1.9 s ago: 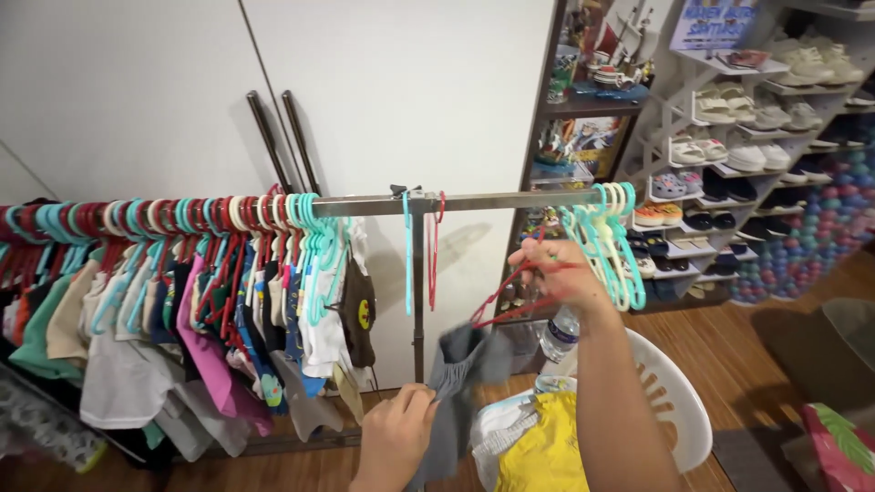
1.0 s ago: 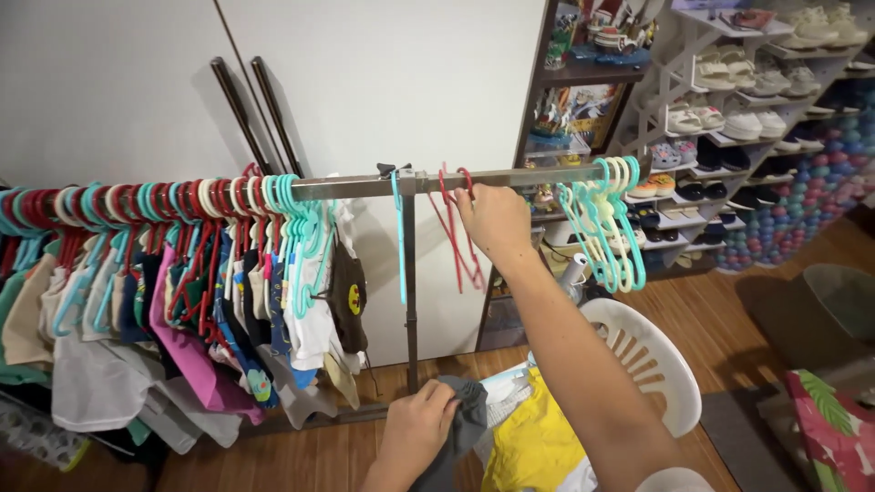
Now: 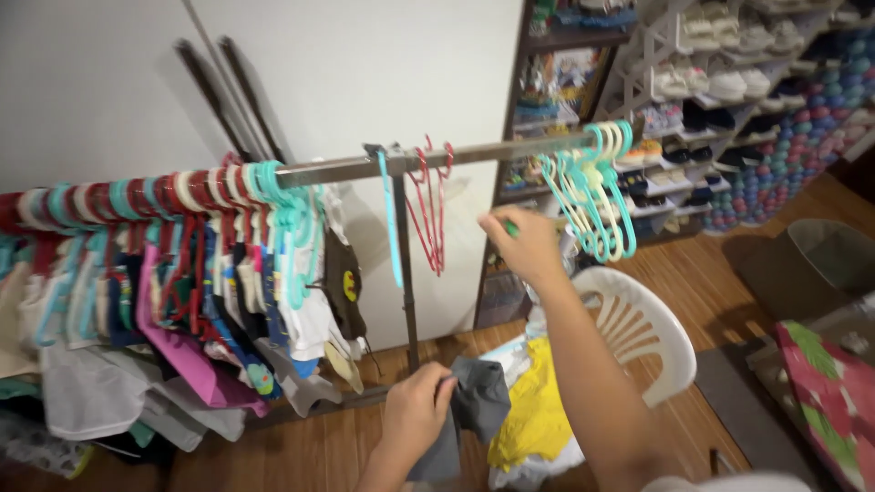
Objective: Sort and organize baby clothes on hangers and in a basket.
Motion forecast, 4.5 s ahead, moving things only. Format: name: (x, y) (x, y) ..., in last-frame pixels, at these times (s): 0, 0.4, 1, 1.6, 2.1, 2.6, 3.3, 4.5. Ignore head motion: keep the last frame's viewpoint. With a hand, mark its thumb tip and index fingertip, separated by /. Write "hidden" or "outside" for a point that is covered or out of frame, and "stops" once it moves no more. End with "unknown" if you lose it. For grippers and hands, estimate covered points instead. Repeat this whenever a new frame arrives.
gray shorts: (468, 407) (506, 417) (565, 374) stops
green clothespin: (510, 227) (572, 409) (656, 440) hidden hidden hidden hidden hidden
brown smiley-face garment: (342, 284) (342, 284) (342, 284) (342, 284) (342, 284) (342, 284) (369, 427) (419, 437)
teal plastic hanger: (301, 232) hidden hidden hidden hidden (317, 231) (323, 336) (434, 365)
left hand: (455, 381)/(447, 379) (511, 393)/(507, 394) (552, 348)/(549, 338) (595, 440)/(598, 434) (384, 305)/(379, 304) (301, 270)/(284, 279) (262, 384)/(269, 391) (399, 443)/(396, 394)
right hand: (482, 225)/(488, 222) (552, 410)/(549, 386) (651, 433)/(662, 428) outside (509, 366)/(509, 356) (403, 369)/(399, 361) (327, 379)/(306, 331) (426, 388)/(427, 337)

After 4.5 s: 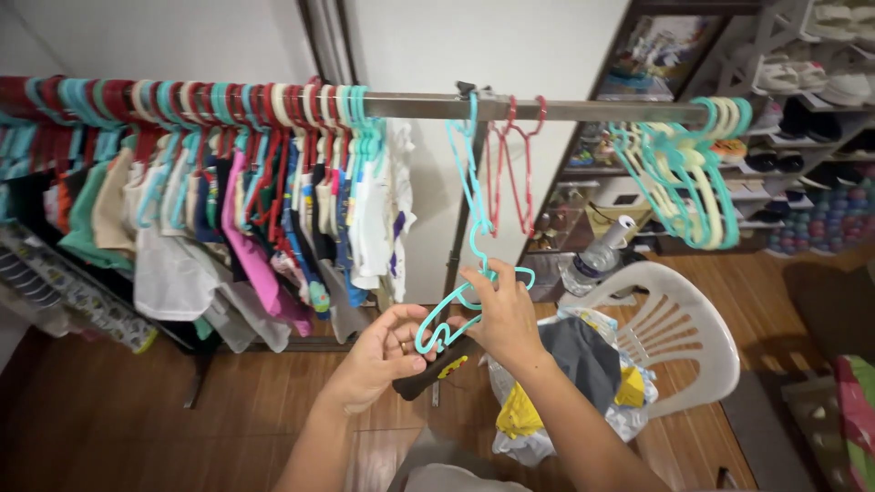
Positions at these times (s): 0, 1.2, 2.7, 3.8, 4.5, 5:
brown smiley-face garment: (437, 369) (478, 372) (524, 408) (539, 381) (567, 411) (593, 399)
teal plastic hanger: (468, 301) (474, 299) (599, 329) (670, 152) (634, 183) (634, 183)
left hand: (424, 363)/(426, 319) (433, 341)/(434, 341) (518, 390)/(516, 385) (540, 351)/(539, 362) (588, 376)/(582, 378) (572, 297)/(568, 285)
right hand: (455, 323)/(466, 271) (476, 329)/(452, 279) (592, 346)/(592, 302) (653, 164)/(677, 138) (556, 405)/(563, 394) (628, 371)/(625, 374)

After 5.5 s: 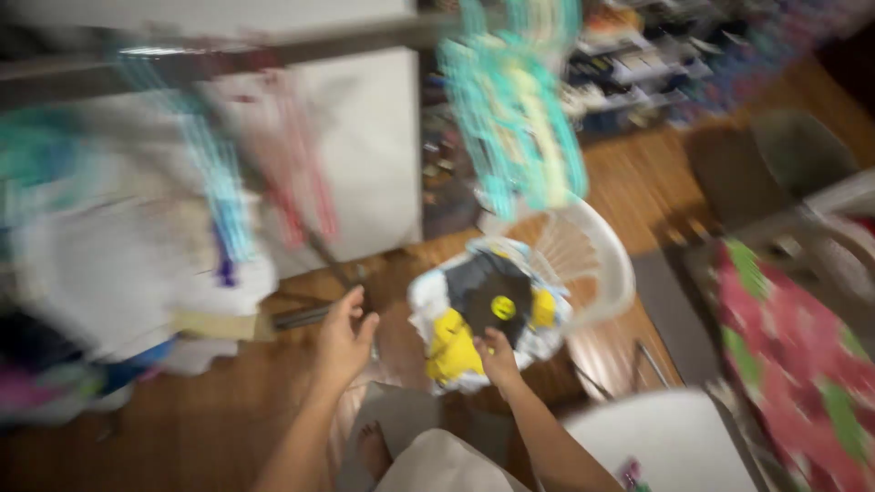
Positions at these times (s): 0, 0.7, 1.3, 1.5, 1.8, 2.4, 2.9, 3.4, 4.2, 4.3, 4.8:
white shirt with purple patch: (219, 260) (219, 260) (168, 310) (152, 305) (200, 398) (291, 399) (393, 324) (393, 353) (473, 364) (478, 351) (476, 333)
teal plastic hanger: hidden (39, 134) (15, 183) (127, 246) (231, 303) (410, 285) (463, 143) (497, 119) stops
left hand: (376, 316)/(360, 288) (71, 237)/(42, 245) (6, 310)/outside (48, 417)/(9, 421) (33, 491)/outside (249, 421)/(228, 430) (358, 334)/(368, 328) (384, 342)/(383, 339) (428, 315)/(415, 313) (439, 268)/(433, 265) (362, 283)/(360, 277)
right hand: (474, 338)/(485, 328) (321, 361)/(319, 348) (128, 312)/(94, 252) (120, 334)/(45, 293) (205, 354)/(175, 325) (401, 275)/(399, 253) (466, 130)/(462, 90) (543, 149)/(542, 117) (534, 398)/(535, 384) (544, 358)/(552, 344) (500, 324)/(507, 307)

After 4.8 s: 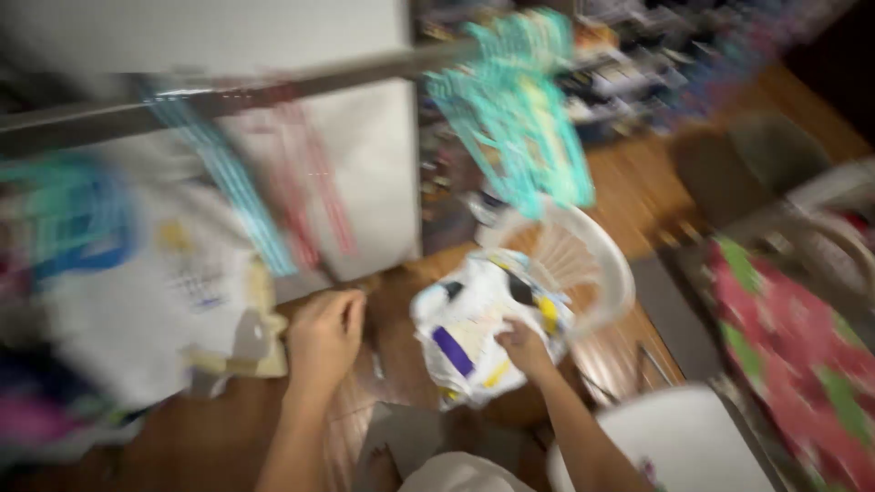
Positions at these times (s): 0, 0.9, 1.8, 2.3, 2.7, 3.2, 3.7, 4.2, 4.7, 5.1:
white shirt with blue collar: (157, 301) (152, 287) (333, 415) (429, 390) (413, 372) (402, 371) (397, 378) (459, 394) (487, 328) (492, 319)
teal plastic hanger: (75, 212) outside (394, 323) (455, 262) (432, 142) (458, 149) (466, 149) (437, 146) stops
left hand: (358, 298)/(356, 293) outside (223, 446)/(216, 447) (405, 377)/(392, 379) (383, 370)/(373, 369) (381, 375)/(371, 373) (389, 375)/(379, 372) (467, 378)/(462, 371) (459, 264)/(461, 255) (407, 310)/(406, 298)
right hand: (497, 334)/(503, 316) (258, 377)/(246, 328) (384, 322)/(375, 306) (433, 245)/(422, 217) (400, 117)/(385, 107) (423, 135)/(413, 98) (493, 189)/(491, 148) (484, 405)/(478, 378) (552, 322)/(562, 311) (504, 328)/(518, 311)

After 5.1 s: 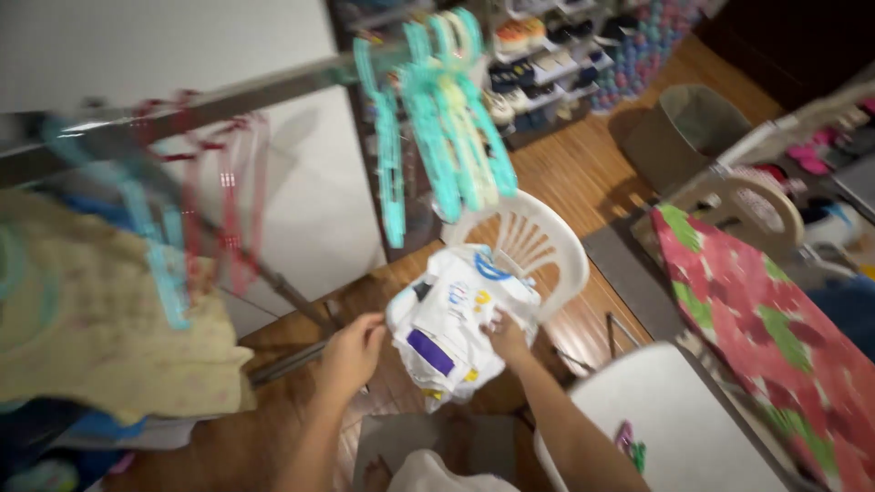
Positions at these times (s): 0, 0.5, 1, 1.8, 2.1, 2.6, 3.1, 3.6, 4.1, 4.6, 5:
pale yellow patterned tank top: (116, 321) (116, 321) (98, 345) outside outside (316, 449) (327, 455) (420, 413) (452, 406) (478, 320) (471, 380)
teal plastic hanger: outside outside outside (171, 409) (366, 340) (373, 185) (394, 132) (425, 159) stops
left hand: (378, 326)/(376, 314) (24, 354)/outside outside outside (220, 444)/(225, 438) (295, 382)/(270, 402) (330, 379)/(320, 373) (402, 369)/(398, 345) (390, 369)/(388, 365) (445, 275)/(437, 250) (261, 353)/(254, 342)
right hand: (480, 325)/(492, 306) (338, 366)/(331, 346) (226, 422)/(208, 389) (191, 410)/(179, 347) (348, 339)/(334, 266) (352, 193)/(349, 107) (392, 144)/(407, 103) (452, 357)/(444, 306) (493, 418)/(489, 410) (542, 291)/(564, 281) (467, 329)/(468, 317)

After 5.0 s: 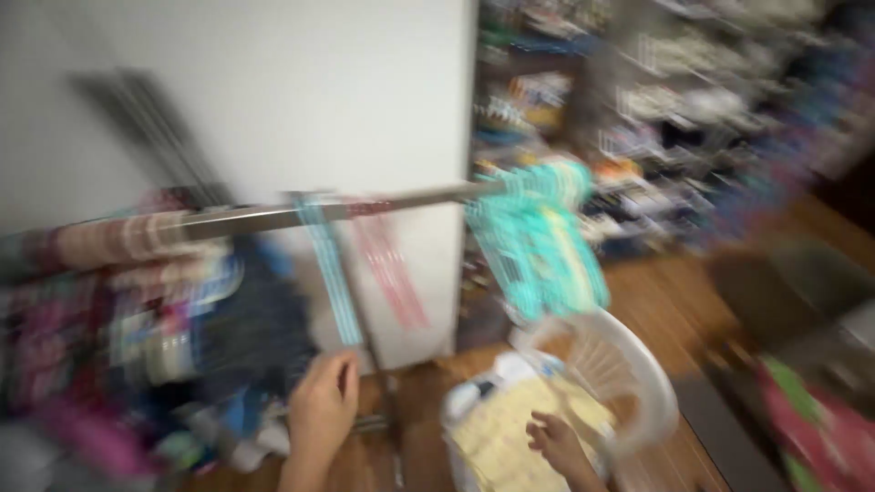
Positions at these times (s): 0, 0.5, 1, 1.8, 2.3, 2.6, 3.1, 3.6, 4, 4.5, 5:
navy patterned garment: (253, 328) (253, 328) (264, 421) (421, 437) (454, 445) (434, 446) (447, 461) outside (512, 490) (530, 465) (525, 401)
cream plastic hanger: (212, 273) (212, 273) (262, 353) (455, 378) (508, 269) (497, 253) (520, 245) stops
left hand: (358, 370)/(355, 360) (216, 354)/(188, 356) (178, 420)/(162, 418) (368, 442)/(360, 437) (426, 438)/(423, 434) (417, 437)/(414, 432) (460, 429)/(455, 424) (519, 485)/(525, 481) (542, 459)/(539, 457) (530, 433)/(530, 439) (513, 362)/(511, 343)
right hand: (527, 423)/(529, 412) (397, 411)/(393, 392) (323, 397)/(318, 345) (456, 372)/(454, 328) (493, 245)/(485, 219) (478, 233)/(471, 226) (512, 351)/(506, 326) outside/(540, 470) outside/(538, 480) (559, 482)/(545, 467) (581, 431)/(588, 434)

